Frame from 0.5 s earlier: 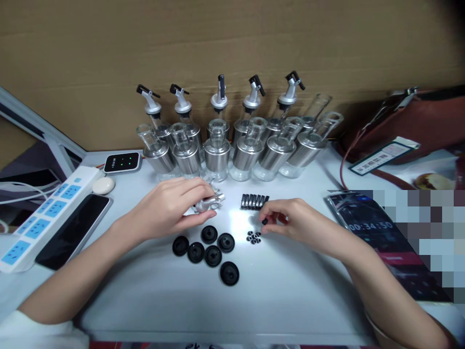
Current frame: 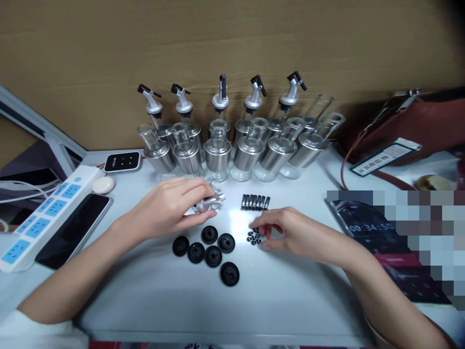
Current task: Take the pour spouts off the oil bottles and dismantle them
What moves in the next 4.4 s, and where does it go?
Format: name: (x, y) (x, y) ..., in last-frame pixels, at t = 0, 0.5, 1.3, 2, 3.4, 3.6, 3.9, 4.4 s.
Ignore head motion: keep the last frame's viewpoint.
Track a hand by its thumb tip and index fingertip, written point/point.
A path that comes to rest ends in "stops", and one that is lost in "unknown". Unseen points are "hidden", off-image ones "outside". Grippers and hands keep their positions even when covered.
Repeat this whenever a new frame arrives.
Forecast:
silver pour spout body: (208, 204) (208, 204) (237, 248) (230, 249) (236, 258) (231, 268) (226, 310) (174, 203)
black ribbed stopper: hidden hidden hidden (242, 248) (251, 256) (247, 268) (240, 309) (255, 273)
left hand: (214, 211)/(211, 200) (215, 211)/(211, 201) (234, 251)/(240, 237) (229, 248)/(208, 253) (234, 258)/(206, 264) (231, 268)/(202, 274) (228, 323)/(199, 328) (173, 206)/(166, 214)
right hand: (263, 242)/(250, 232) (253, 246)/(245, 237) (238, 241)/(224, 230) (234, 257)/(250, 251) (242, 265)/(255, 255) (241, 278)/(263, 273) (244, 303)/(260, 321) (276, 283)/(256, 286)

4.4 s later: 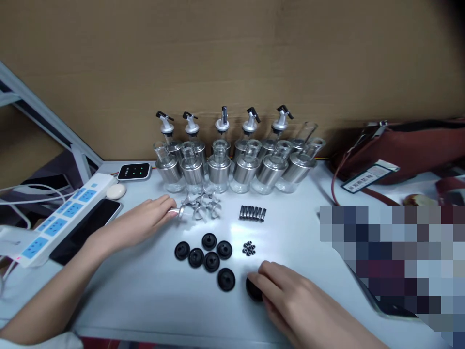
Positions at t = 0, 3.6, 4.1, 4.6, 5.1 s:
black ribbed stopper: (254, 287) (237, 280) stops
glass and steel oil bottle: (270, 148) (270, 148) (270, 148) (277, 137) hidden
silver pour spout body: (280, 122) (280, 122) (280, 122) (298, 88) hidden
black spout lever: (285, 111) (285, 111) (285, 111) (307, 69) hidden

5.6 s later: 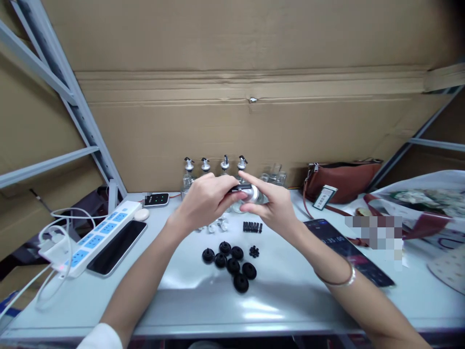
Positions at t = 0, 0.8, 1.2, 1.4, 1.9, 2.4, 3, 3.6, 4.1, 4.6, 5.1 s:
glass and steel oil bottle: (251, 199) (257, 190) (259, 180) stops
silver pour spout body: (248, 193) (218, 190) (227, 199) (238, 212) (234, 226) (232, 242) (224, 222) (227, 224) (228, 225) (234, 223) (223, 217)
black spout lever: (242, 186) (221, 185) (238, 202) (245, 208) (242, 220) (251, 223) (257, 220) hidden hidden hidden hidden
small black nozzle cap: hidden hidden hidden hidden hidden hidden hidden (237, 220) (238, 221) (241, 225) (244, 229)
left hand: (250, 195)/(235, 198) (221, 190)/(220, 189) (234, 212)/(239, 184) (241, 226)/(247, 203) (242, 245)/(233, 238) (227, 250)/(224, 245) (223, 234)/(221, 220) (226, 233)/(226, 229) (228, 237)/(229, 232) (237, 228)/(232, 233) (225, 223)/(226, 224)
right hand: (235, 206)/(235, 177) (253, 171)/(255, 172) (239, 209)/(242, 192) (241, 222)/(242, 206) (237, 230)/(242, 220) (256, 226)/(250, 225) (252, 214)/(255, 214) (239, 220)/(236, 221) (236, 223)/(237, 225) (239, 221)/(240, 229) (245, 235)/(246, 234)

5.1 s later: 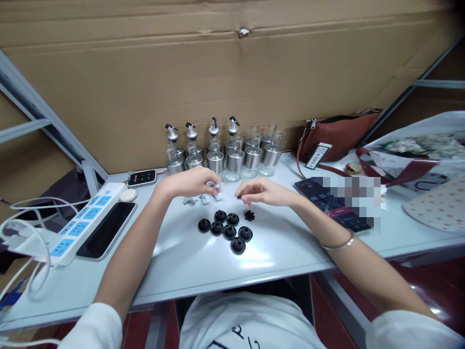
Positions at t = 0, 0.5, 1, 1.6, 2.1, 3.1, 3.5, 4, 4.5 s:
silver pour spout body: (215, 188) (211, 189) (224, 181) (234, 185) (230, 191) (240, 204) (188, 182) (197, 195) hidden
small black nozzle cap: (238, 197) (250, 210) hidden hidden hidden hidden hidden hidden hidden
black ribbed stopper: hidden hidden hidden hidden (234, 193) (247, 208) (261, 220) (221, 248) (221, 251)
left hand: (217, 193)/(219, 194) (216, 196)/(217, 196) (230, 186)/(236, 188) (233, 188)/(227, 189) (231, 187)/(212, 192) (245, 201)/(219, 203) (204, 181)/(191, 196) (198, 200)/(199, 196) (196, 202)/(200, 198)
right hand: (239, 203)/(241, 201) (244, 209)/(265, 211) (238, 177)/(226, 185) (236, 179)/(236, 188) (233, 186)/(247, 194) (253, 208)/(261, 222) (262, 220)/(268, 233) (225, 254)/(223, 247) (223, 212)/(219, 202)

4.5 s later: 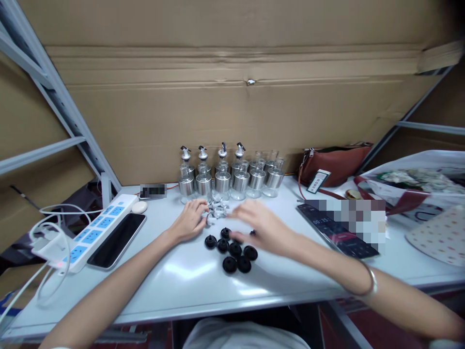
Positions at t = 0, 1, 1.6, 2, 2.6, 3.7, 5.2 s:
glass and steel oil bottle: (238, 167) (269, 127) (249, 215) (247, 208) (244, 201) (238, 177) (239, 168)
silver pour spout body: (239, 151) (311, 99) (250, 215) (244, 206) (233, 195) (207, 205) (208, 203)
black spout lever: (240, 146) (331, 84) (249, 207) (239, 201) (225, 189) (207, 198) (258, 207)
left hand: (204, 217)/(208, 213) (207, 216)/(209, 213) (249, 206)/(221, 218) (245, 208)/(230, 211) (233, 197)/(216, 199) (212, 200)/(200, 209) (211, 198)/(201, 209)
right hand: (232, 228)/(228, 218) (294, 109)/(288, 92) (239, 227)/(236, 211) (236, 215)/(239, 180) (226, 208)/(228, 194) (231, 162)/(232, 162) (251, 205)/(254, 205)

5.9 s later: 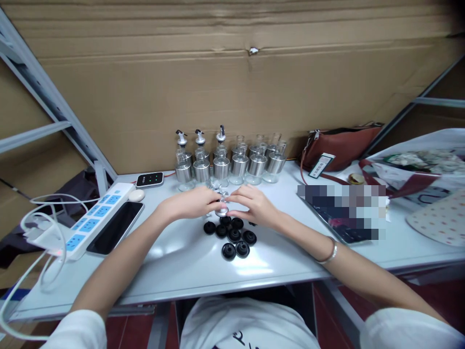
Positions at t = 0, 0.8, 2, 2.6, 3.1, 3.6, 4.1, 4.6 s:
silver pour spout body: (222, 207) (228, 200) hidden (223, 198) (216, 205) (216, 208) (216, 212) (217, 207)
small black nozzle cap: hidden (236, 201) (261, 219) hidden hidden hidden hidden hidden
left hand: (227, 206)/(215, 216) (235, 196)/(214, 210) (226, 217)/(225, 222) (225, 220)/(221, 208) (219, 211)/(220, 206) (217, 217)/(218, 211) (223, 221)/(216, 220) (221, 215)/(220, 205)
right hand: (227, 215)/(225, 204) (235, 200)/(236, 204) (263, 219)/(268, 223) (224, 193)/(217, 192) (224, 212)/(223, 200) (219, 219)/(216, 206) (223, 209)/(216, 203) (221, 212)/(225, 206)

